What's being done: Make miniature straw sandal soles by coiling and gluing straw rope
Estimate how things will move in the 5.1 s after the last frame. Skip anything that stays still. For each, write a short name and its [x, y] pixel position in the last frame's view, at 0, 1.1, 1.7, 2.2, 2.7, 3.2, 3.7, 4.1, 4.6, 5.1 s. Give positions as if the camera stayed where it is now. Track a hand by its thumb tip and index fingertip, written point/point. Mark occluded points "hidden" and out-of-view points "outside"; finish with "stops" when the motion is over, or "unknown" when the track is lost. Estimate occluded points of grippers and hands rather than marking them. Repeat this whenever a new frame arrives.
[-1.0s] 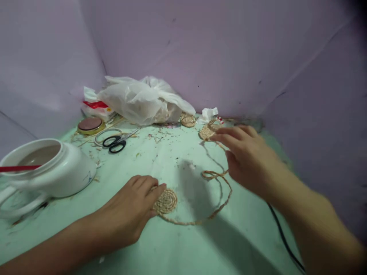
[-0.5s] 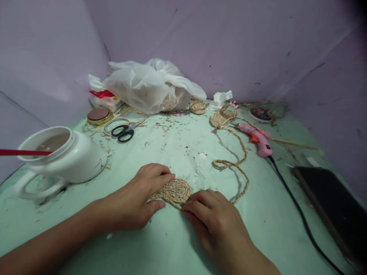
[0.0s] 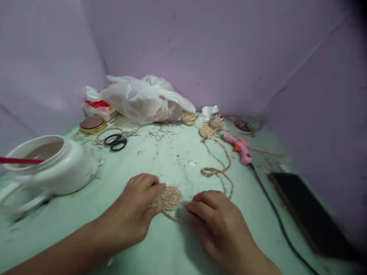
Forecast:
coiled straw sandal sole: [166, 199] [166, 196] [165, 197] [163, 192] stops
pink hot glue gun: [239, 147] hidden [218, 184] [227, 197] [216, 213] [211, 213] [208, 213] [206, 214] [210, 212] [212, 208]
left hand: [153, 203]/[166, 190] [153, 203]/[164, 192] [153, 205]/[161, 191] [150, 202]/[157, 190] [151, 201]/[158, 188] [154, 202]/[157, 193] [155, 202]/[157, 192] [155, 201]/[157, 192] [155, 201]/[157, 189] [154, 201]/[158, 188]

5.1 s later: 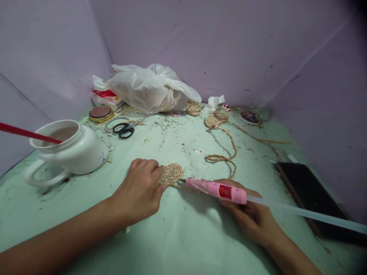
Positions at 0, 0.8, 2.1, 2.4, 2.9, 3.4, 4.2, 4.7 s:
pink hot glue gun: [219, 190] [219, 185] [215, 176] [246, 143] [229, 129] [231, 134] stops
left hand: [163, 184]/[166, 173] [162, 182]/[166, 172] [161, 181]/[168, 171] [161, 181]/[168, 171] [157, 182]/[168, 175] [159, 185]/[168, 175] [158, 186]/[167, 176] [172, 187]/[177, 173]
right hand: [224, 201]/[212, 186] [224, 196]/[214, 183] [221, 188]/[222, 193] [250, 154]/[247, 152] [233, 129]/[233, 132] [178, 199]/[182, 200] [186, 189]/[186, 195] [189, 188]/[186, 193]

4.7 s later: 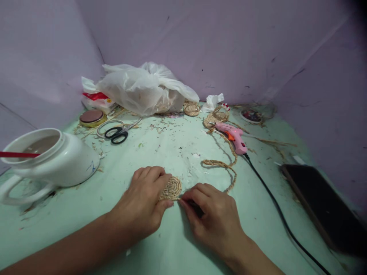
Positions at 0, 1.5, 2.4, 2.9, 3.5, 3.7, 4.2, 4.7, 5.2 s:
coiled straw sandal sole: [170, 188] [168, 190] [162, 190] [153, 192] [159, 192] [158, 192] [151, 188] [158, 181] [159, 177]
left hand: [168, 198]/[173, 182] [165, 198]/[173, 186] [161, 203]/[171, 174] [143, 200]/[153, 183] [148, 200]/[156, 194] [147, 197]/[156, 193] [146, 199]/[155, 193] [147, 197]/[150, 198] [148, 194]/[155, 191]
right hand: [186, 199]/[184, 204] [189, 189]/[186, 194] [191, 195]/[182, 190] [168, 205]/[171, 196] [167, 202]/[171, 192] [167, 204]/[169, 195] [158, 200]/[144, 194] [159, 202]/[150, 194] [157, 194]/[149, 187]

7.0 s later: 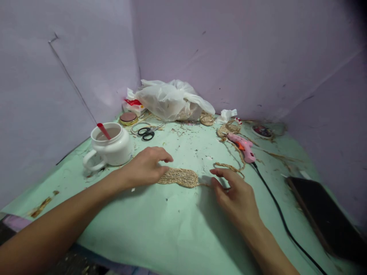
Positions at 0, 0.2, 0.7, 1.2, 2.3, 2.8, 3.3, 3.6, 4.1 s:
coiled straw sandal sole: [177, 177] [178, 177] [187, 178] [188, 181] stops
left hand: [166, 165]/[171, 164] [161, 174]/[163, 180] [183, 185]/[188, 174] [180, 185]/[191, 177] [179, 186]/[190, 182] [178, 185]/[191, 181] [180, 184]/[192, 179] [183, 184]/[192, 179] [179, 184]/[191, 179]
right hand: [215, 180]/[210, 173] [210, 181]/[205, 178] [243, 164]/[237, 165] [198, 190]/[199, 191] [199, 184]/[198, 187] [201, 184]/[200, 186] [203, 185]/[200, 184] [207, 185]/[203, 185] [218, 174]/[212, 171]

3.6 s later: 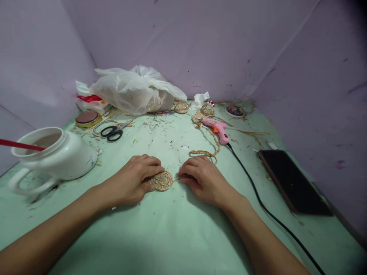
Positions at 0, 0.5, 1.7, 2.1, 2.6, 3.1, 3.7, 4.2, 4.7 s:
coiled straw sandal sole: [161, 180] [160, 180] [147, 178] [147, 178] [158, 180] [161, 187] [160, 151] hidden hidden
pink hot glue gun: [217, 128] [217, 128] [217, 128] [217, 128] [217, 128] [217, 128] [217, 128] [213, 125] [252, 109]
left hand: [156, 184]/[166, 175] [152, 184]/[165, 175] [144, 155]/[153, 150] [136, 157]/[140, 150] [143, 184]/[162, 172] [149, 181]/[171, 174] [173, 162]/[170, 160] unknown
right hand: [182, 178]/[178, 178] [191, 165]/[185, 162] [171, 181]/[167, 183] [190, 163]/[185, 161] [191, 163]/[185, 159] [170, 181]/[168, 168] [204, 145]/[203, 143] [214, 123]/[215, 122] [237, 121]/[241, 120]

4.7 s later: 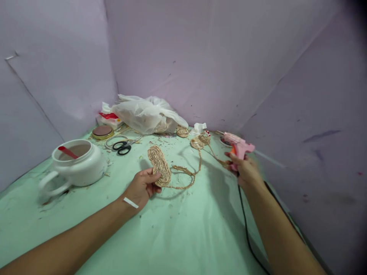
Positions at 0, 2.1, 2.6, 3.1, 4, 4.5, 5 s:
coiled straw sandal sole: hidden hidden [158, 164] [160, 165] [164, 167] stops
pink hot glue gun: [238, 145] [204, 185] [206, 182] [207, 181] [209, 179] stops
right hand: [227, 153]/[230, 152] [203, 199]/[198, 193] [205, 197]/[202, 195] [205, 196]/[203, 195] [208, 192]/[200, 188] [211, 190]/[202, 193] [212, 189]/[204, 193]

